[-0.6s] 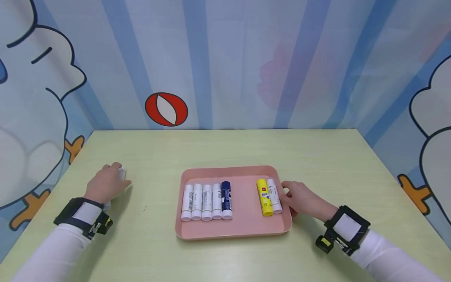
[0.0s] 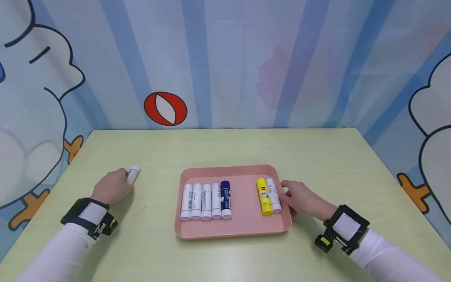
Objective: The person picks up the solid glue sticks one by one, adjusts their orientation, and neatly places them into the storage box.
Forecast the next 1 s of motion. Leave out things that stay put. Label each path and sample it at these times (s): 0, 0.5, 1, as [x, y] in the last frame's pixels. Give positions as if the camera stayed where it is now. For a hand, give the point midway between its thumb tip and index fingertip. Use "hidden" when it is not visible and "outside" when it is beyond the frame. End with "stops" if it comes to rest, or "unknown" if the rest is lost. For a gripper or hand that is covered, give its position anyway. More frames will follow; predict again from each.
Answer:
white glue stick with barcode: [131, 177] [133, 170] [162, 159]
left hand: [135, 180] [139, 171] [166, 161]
right hand: [273, 191] [273, 191] [270, 175]

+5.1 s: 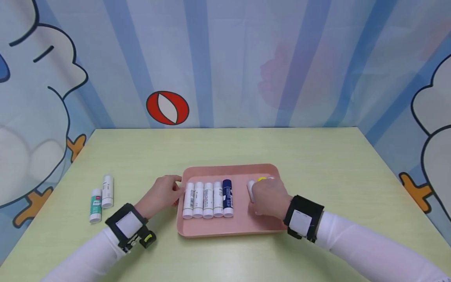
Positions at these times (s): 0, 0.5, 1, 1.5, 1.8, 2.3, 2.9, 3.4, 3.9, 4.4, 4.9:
green and white glue stick: [96, 205] [96, 205] [96, 205] [96, 205] [96, 205] [96, 205] [96, 205] [96, 205] [96, 205] [91, 207] [85, 204]
left hand: [187, 181] [188, 181] [188, 182] [188, 181] [188, 181] [188, 181] [180, 186] [137, 171] [103, 184] [101, 195] [98, 193]
right hand: [253, 199] [251, 196] [255, 190] [273, 177] [278, 176] [276, 185] [274, 190] stops

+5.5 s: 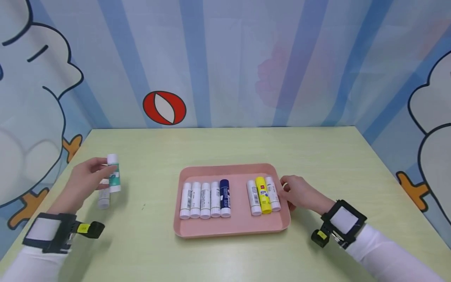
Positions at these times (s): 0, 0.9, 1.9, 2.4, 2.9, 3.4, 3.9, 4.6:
green and white glue stick: [113, 173] [209, 176] [241, 195] [243, 198] stops
left hand: [121, 161] [211, 163] [243, 180] [244, 182] [245, 184] [241, 175] [217, 171] [157, 168]

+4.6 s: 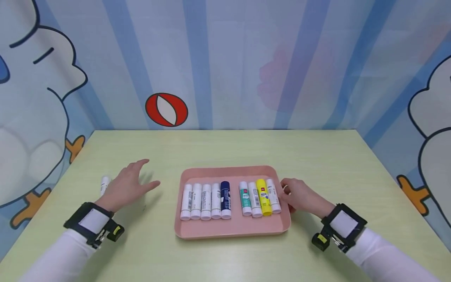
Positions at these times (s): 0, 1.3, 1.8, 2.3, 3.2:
white glue stick with small print: [105, 189] [105, 193] [107, 191] [133, 172] hidden
left hand: [159, 169] [116, 187] [121, 183] [144, 162] unknown

